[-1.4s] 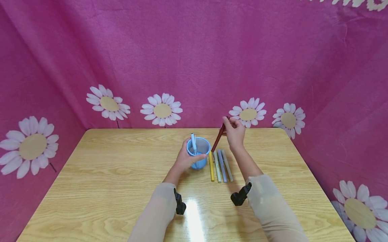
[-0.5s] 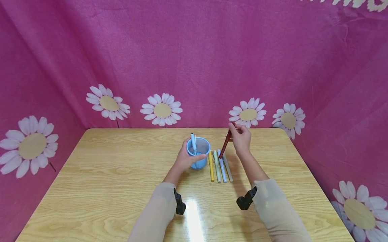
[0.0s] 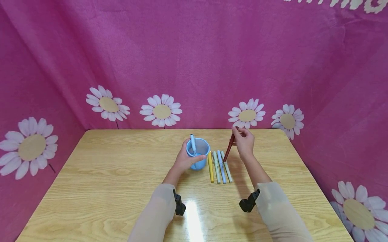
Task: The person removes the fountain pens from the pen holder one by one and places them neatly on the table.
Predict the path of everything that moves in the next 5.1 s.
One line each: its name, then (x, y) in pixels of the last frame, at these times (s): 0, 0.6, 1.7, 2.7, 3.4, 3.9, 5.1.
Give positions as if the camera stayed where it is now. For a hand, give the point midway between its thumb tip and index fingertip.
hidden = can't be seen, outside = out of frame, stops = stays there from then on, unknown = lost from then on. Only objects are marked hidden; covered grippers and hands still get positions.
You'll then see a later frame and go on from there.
dark red fountain pen: (230, 145) (234, 149) (237, 160) (232, 163) (231, 165) stops
right hand: (234, 128) (237, 132) (236, 143) (231, 148) (228, 151) (227, 152) (231, 149)

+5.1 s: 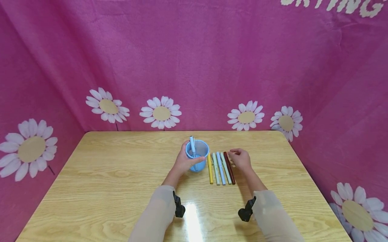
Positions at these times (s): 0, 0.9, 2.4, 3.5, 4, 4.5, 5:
right hand: (230, 150) (225, 141) (202, 137) (194, 140) (192, 142) (193, 140) (197, 134)

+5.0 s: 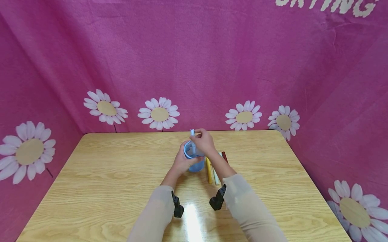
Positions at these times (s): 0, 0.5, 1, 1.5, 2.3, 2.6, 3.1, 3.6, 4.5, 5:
light blue fountain pen: (194, 146) (197, 142) (200, 139) (202, 136) (211, 135) (216, 137) (223, 141) (228, 144) (235, 156) (236, 162)
right hand: (195, 134) (199, 129) (202, 126) (204, 122) (213, 121) (217, 123) (224, 126) (229, 130) (234, 141) (235, 147)

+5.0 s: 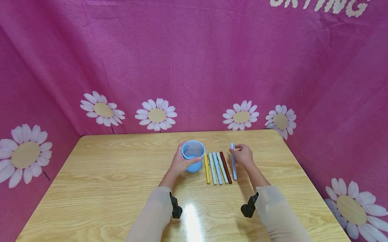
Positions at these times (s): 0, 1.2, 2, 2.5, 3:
right hand: (233, 147) (228, 151) stops

